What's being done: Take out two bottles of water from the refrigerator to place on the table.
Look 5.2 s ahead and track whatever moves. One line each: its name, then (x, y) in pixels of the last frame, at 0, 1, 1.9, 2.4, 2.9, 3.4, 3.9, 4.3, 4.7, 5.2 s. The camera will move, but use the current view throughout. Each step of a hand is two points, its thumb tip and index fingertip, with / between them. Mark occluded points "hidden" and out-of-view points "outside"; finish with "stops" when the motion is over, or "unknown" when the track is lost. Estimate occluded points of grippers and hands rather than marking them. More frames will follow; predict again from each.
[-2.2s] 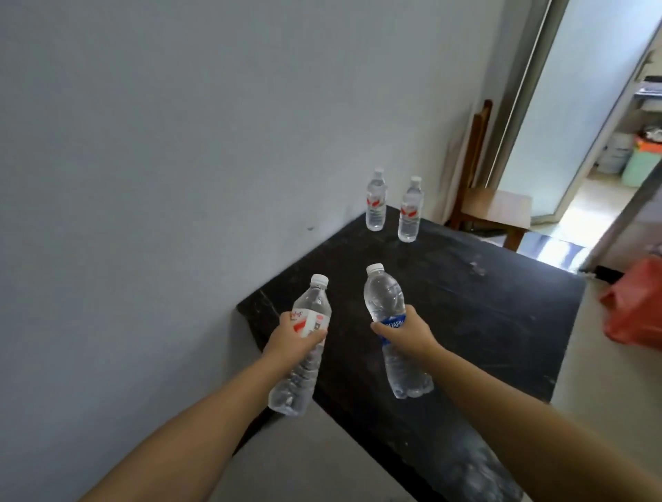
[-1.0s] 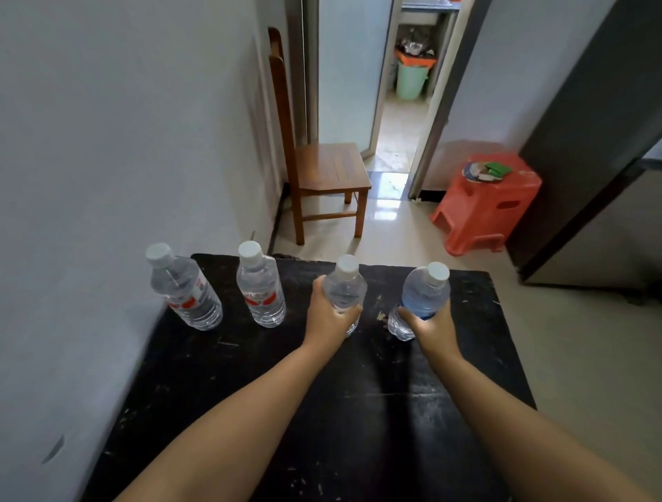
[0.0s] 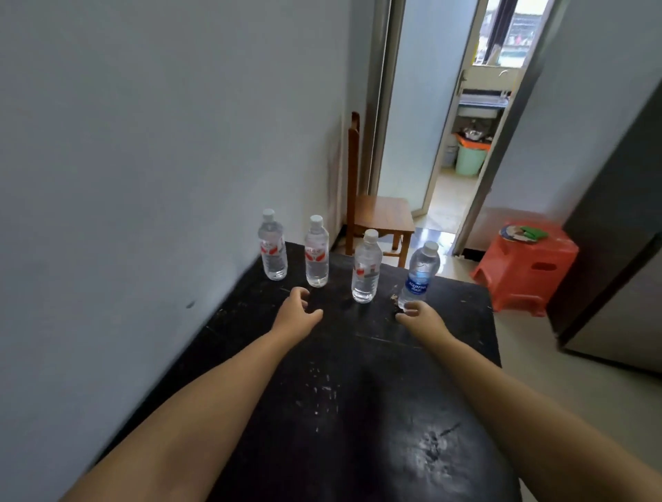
right hand: (395, 317)/(403, 307) outside unknown

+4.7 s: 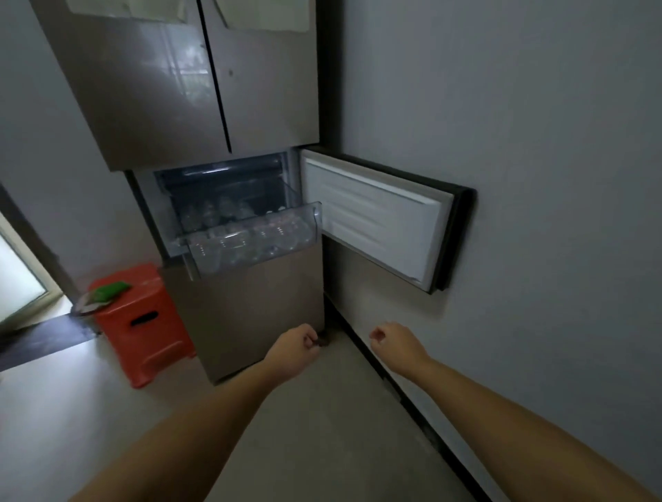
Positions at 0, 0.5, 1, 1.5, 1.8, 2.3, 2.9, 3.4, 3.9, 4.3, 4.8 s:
clear water bottle with red and white label: hidden (227, 210) (227, 210) (227, 210) (229, 210) (238, 220) (249, 227) (247, 215) (274, 200) (295, 210) (318, 243)
clear water bottle with red and white label: hidden (246, 215) (246, 215) (246, 215) (246, 212) (258, 219) (269, 225) (272, 212) (300, 196) (332, 213) (364, 258)
left hand: (315, 347)/(316, 341) (295, 247)/(290, 244) (241, 201)/(238, 202) (236, 207)/(229, 209) (235, 207)/(224, 204) (247, 219)/(226, 204) (257, 212)/(235, 220) (250, 191)/(255, 202) (280, 178)/(281, 186) (303, 194)/(297, 192) (326, 237)/(323, 226)
right hand: (376, 340)/(377, 342) (323, 234)/(320, 234) (258, 197)/(256, 198) (237, 214)/(244, 216) (236, 217)/(245, 220) (256, 223)/(264, 212) (253, 209)/(267, 214) (256, 187)/(263, 203) (288, 172)/(289, 182) (314, 195)/(332, 189) (344, 237)/(368, 233)

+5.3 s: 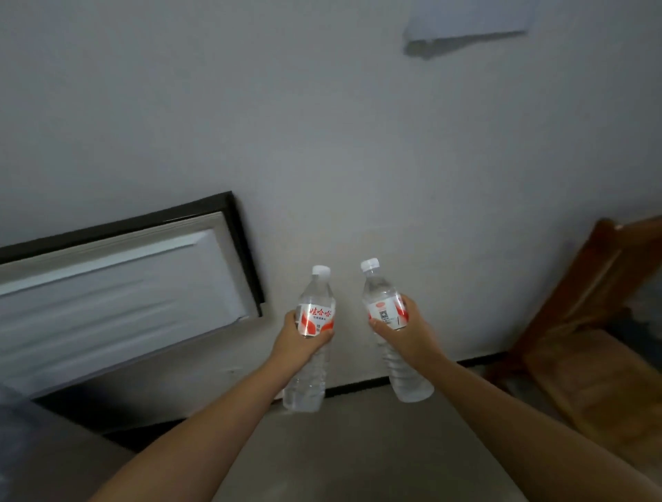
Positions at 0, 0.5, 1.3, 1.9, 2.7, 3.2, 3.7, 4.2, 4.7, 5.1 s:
clear water bottle with red and white label: (311, 340) (485, 312) outside outside hidden hidden hidden hidden hidden hidden
clear water bottle with red and white label: (394, 331) (571, 332) outside outside hidden hidden hidden hidden hidden hidden
left hand: (333, 332)/(309, 313) (512, 311)/(484, 289) outside outside unknown
right hand: (368, 318)/(388, 296) (550, 307)/(573, 298) outside outside unknown

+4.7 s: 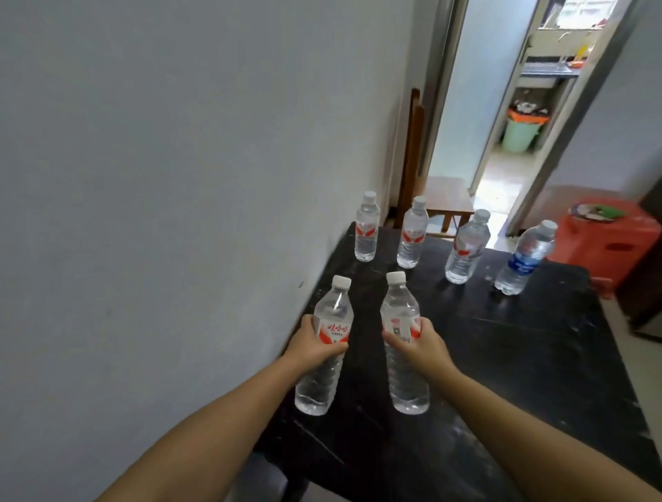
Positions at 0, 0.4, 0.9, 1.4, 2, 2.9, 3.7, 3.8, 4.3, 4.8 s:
clear water bottle with red and white label: (325, 346) (347, 281) (353, 262) (354, 263) (357, 264) (357, 264) hidden hidden hidden hidden
clear water bottle with red and white label: (403, 343) (410, 286) (400, 272) (399, 271) (401, 271) (401, 271) hidden hidden hidden hidden
left hand: (347, 346)/(324, 323) (362, 284)/(345, 264) (363, 270)/(349, 251) (361, 278)/(339, 253) (339, 311)/(317, 284) outside unknown
right hand: (382, 334)/(403, 322) (392, 287)/(414, 269) (385, 275)/(405, 257) (388, 277)/(415, 258) (388, 314)/(410, 287) (285, 455)/(273, 437) unknown

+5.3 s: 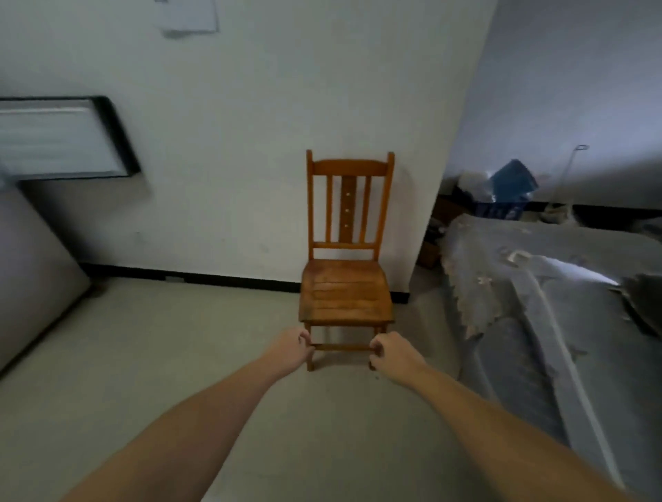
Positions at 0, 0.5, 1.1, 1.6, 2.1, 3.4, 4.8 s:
left hand: (316, 346)/(310, 340) (213, 276)/(208, 273) (142, 215)/(145, 218) (50, 213)/(46, 218) outside outside outside
right hand: (371, 355)/(369, 351) (263, 275)/(263, 271) (185, 203)/(185, 200) (92, 202)/(93, 203) (24, 192)/(25, 193) outside outside

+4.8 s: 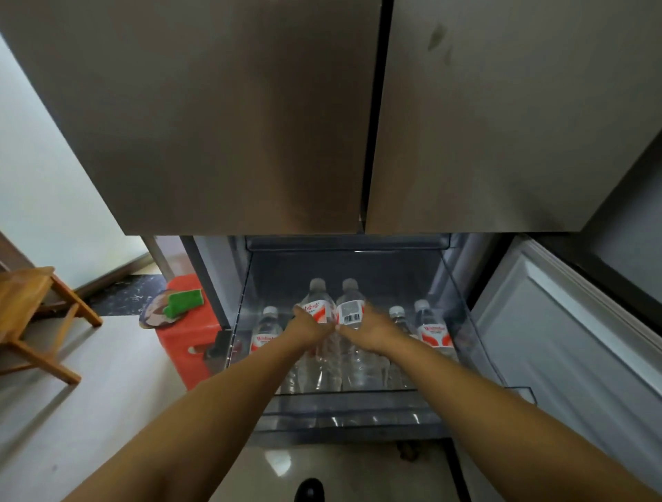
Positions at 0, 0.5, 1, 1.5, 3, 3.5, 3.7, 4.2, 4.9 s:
clear water bottle with red and white label: (319, 331) (317, 332) (382, 334) (496, 423) hidden hidden hidden hidden hidden
clear water bottle with red and white label: (357, 331) (358, 334) (431, 328) (566, 454) hidden hidden hidden hidden hidden
left hand: (336, 319)/(300, 304) (335, 311)/(324, 315) (403, 298)/(403, 309) (535, 412)/(502, 366) unknown
right hand: (333, 324)/(354, 303) (348, 319)/(357, 316) (427, 283)/(399, 305) (560, 423)/(597, 402) unknown

